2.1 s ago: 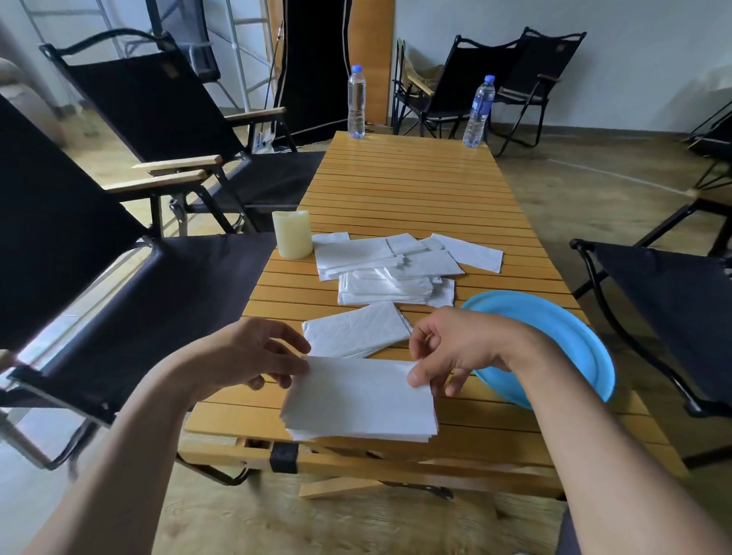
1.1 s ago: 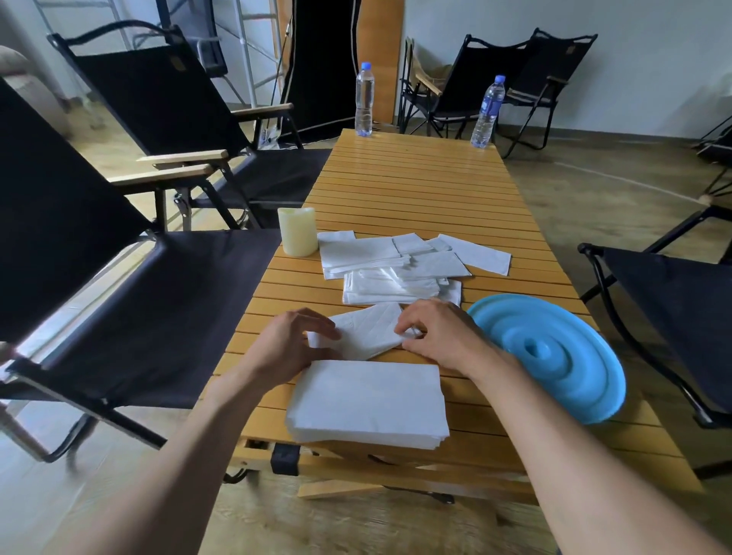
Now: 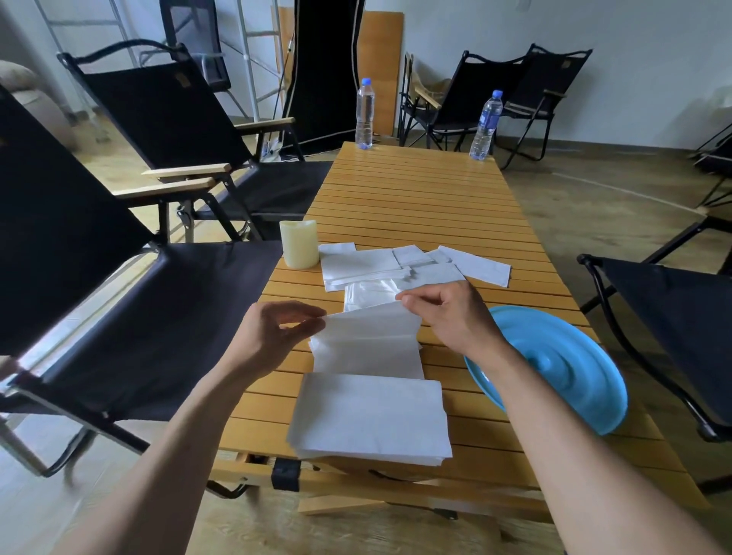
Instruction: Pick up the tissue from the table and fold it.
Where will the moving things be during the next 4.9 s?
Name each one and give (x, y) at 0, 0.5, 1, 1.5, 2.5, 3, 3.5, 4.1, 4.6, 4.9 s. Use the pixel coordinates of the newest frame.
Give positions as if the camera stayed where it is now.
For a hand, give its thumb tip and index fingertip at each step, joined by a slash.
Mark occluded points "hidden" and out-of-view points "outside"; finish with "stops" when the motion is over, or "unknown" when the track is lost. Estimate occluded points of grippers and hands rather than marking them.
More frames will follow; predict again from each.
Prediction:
white tissue: (366, 324) (373, 311) (359, 323) (368, 412) (369, 414) (369, 414) (369, 414) hidden hidden hidden
white tissue: hidden (364, 357) (364, 357) (364, 357) (366, 349) (362, 333) (368, 293) (372, 415) (369, 422) (369, 422)
left hand: (324, 323)/(325, 311) (330, 323)/(325, 306) (315, 304)/(316, 308) (320, 394)/(297, 386) (331, 360)/(317, 350) (323, 309)/(305, 292) (317, 284)/(323, 251) (320, 386)/(312, 390) (321, 351)/(301, 353) (345, 373)/(343, 356)
right hand: (406, 295)/(401, 294) (407, 286)/(400, 285) (402, 317)/(399, 306) (420, 413)/(431, 384) (403, 365)/(413, 354) (395, 302)/(396, 306) (398, 297)/(391, 298) (416, 391)/(420, 371) (410, 356)/(419, 343) (408, 347)/(400, 339)

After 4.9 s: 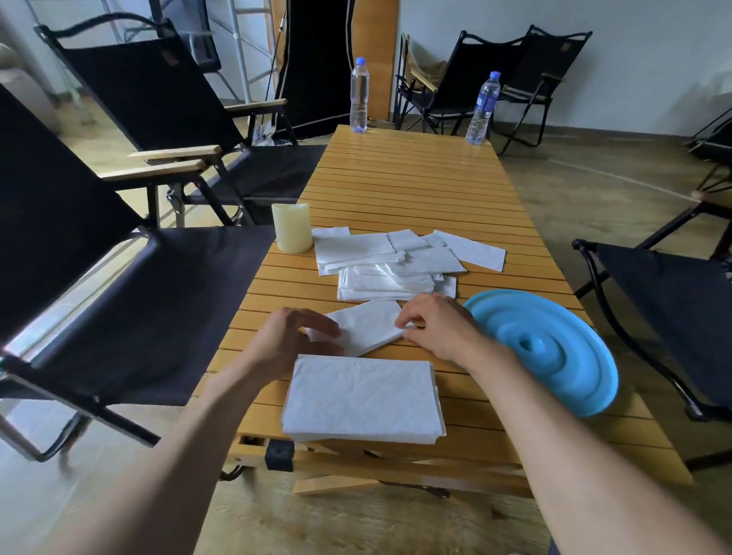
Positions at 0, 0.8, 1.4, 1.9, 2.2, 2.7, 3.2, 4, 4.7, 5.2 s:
white tissue: (364, 326) (356, 322) (356, 298) (354, 357) (361, 396) stops
white tissue: hidden hidden (352, 325) (352, 325) (352, 325) (352, 325) (353, 325) (352, 324) (353, 301) (360, 309)
left hand: (339, 355)/(337, 339) (325, 346)/(328, 332) (316, 293)/(323, 291) (303, 336)/(302, 335) (311, 373)/(299, 366) (315, 364)/(297, 364) (320, 356)/(319, 344) (316, 342)/(317, 337) (311, 315)/(312, 311) (305, 279)/(313, 289)
right hand: (402, 330)/(394, 323) (390, 331)/(387, 328) (379, 312)/(383, 290) (410, 353)/(413, 347) (413, 391)/(427, 379) (417, 395)/(440, 379) (394, 333)/(389, 326) (398, 324)/(394, 328) (400, 282)/(395, 283) (394, 292)/(398, 278)

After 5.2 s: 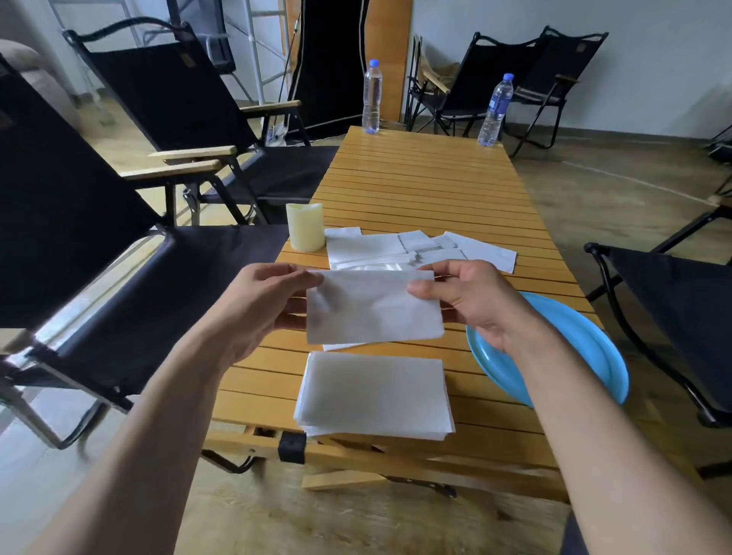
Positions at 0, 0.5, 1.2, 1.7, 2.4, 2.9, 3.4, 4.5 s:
stack of white tissues: (374, 397) (374, 397) (374, 397) (374, 397) (374, 397) (374, 395) (375, 365) (373, 386)
white tissue: (373, 307) (373, 392) (373, 392) (373, 392) hidden hidden hidden hidden
white tissue: (343, 346) (343, 346) (366, 322) (367, 309) (374, 389) (372, 388) (374, 360) (370, 382)
left hand: (320, 277)/(327, 287) (324, 360)/(315, 364) (340, 352)/(339, 341) (329, 311)/(331, 309) (330, 364)/(314, 355) (340, 379)/(310, 390) (358, 351)/(321, 367) (354, 244)/(353, 227)
right hand: (406, 291)/(410, 277) (421, 385)/(429, 362) (407, 332)/(401, 323) (405, 295)/(405, 300) (428, 365)/(426, 351) (413, 383)/(451, 370) (403, 358)/(447, 359) (398, 240)/(399, 239)

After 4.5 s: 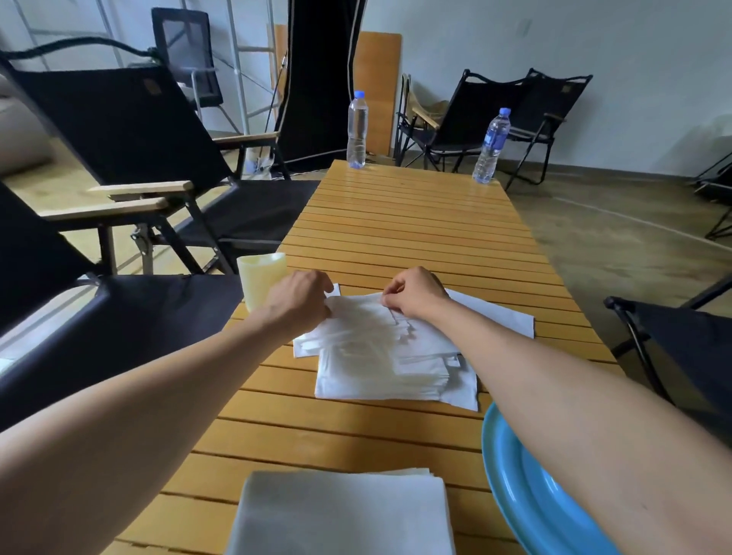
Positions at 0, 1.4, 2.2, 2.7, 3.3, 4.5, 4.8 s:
white tissue: (355, 316) (348, 535) (345, 529) (345, 529) (345, 529) hidden hidden
white tissue: hidden (362, 324) (377, 308) (378, 305) (373, 296) (342, 537) (343, 533)
left hand: (327, 309)/(327, 286) (278, 511)/(269, 474) (340, 294)/(329, 287) (344, 301)/(345, 295) (336, 281)/(333, 281) (278, 491)/(268, 449) (285, 397)/(276, 377)
right hand: (383, 303)/(385, 303) (415, 527)/(438, 509) (412, 283)/(408, 272) (407, 293)/(403, 290) (419, 281)/(422, 267) (420, 535)/(459, 486) (419, 376)/(445, 379)

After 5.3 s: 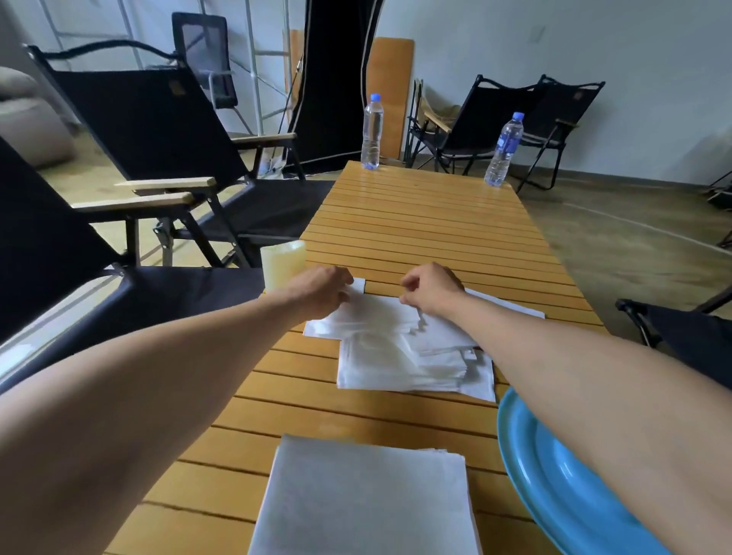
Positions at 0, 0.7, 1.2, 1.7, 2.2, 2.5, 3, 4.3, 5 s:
loose pile of white tissues: (404, 346) (404, 346) (404, 346) (404, 346) (420, 346) (405, 375) (377, 408) stops
white tissue: (372, 312) (381, 281) (381, 367) (364, 494) (361, 492) (361, 492) (361, 492) (361, 492) hidden
white tissue: hidden hidden hidden (373, 330) (389, 318) (371, 336) (350, 354) (370, 377) (368, 516)
left hand: (347, 294)/(350, 279) (346, 259)/(341, 264) (301, 335)/(305, 344) (288, 447)/(278, 434) (381, 332)/(377, 311) (356, 365)/(356, 339) (333, 360)/(335, 322) (303, 325)/(312, 338) (297, 460)/(289, 401)
right hand: (398, 299)/(399, 287) (416, 264)/(424, 260) (451, 342)/(458, 335) (432, 465)/(462, 445) (451, 318)/(459, 299) (427, 342)/(425, 319) (364, 342)/(375, 321) (414, 360)/(411, 347) (443, 465)/(454, 442)

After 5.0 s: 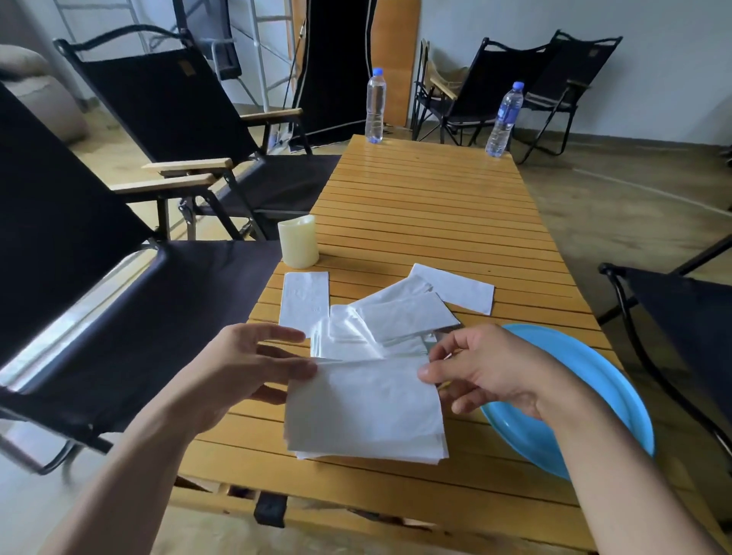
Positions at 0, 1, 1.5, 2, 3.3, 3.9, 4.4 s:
white tissue: (403, 317) (389, 322) (389, 317) (379, 328) (366, 306) (360, 404) (363, 406)
left hand: (316, 369)/(308, 337) (335, 362)/(326, 369) (325, 314)/(329, 328) (343, 327)/(343, 316) (316, 295)/(313, 287) (314, 382)/(303, 368) (333, 316)/(332, 314)
right hand: (417, 377)/(428, 364) (384, 341)/(384, 331) (376, 340)/(377, 337) (391, 315)/(391, 312) (403, 300)/(402, 290) (409, 401)/(423, 371) (379, 330)/(378, 315)

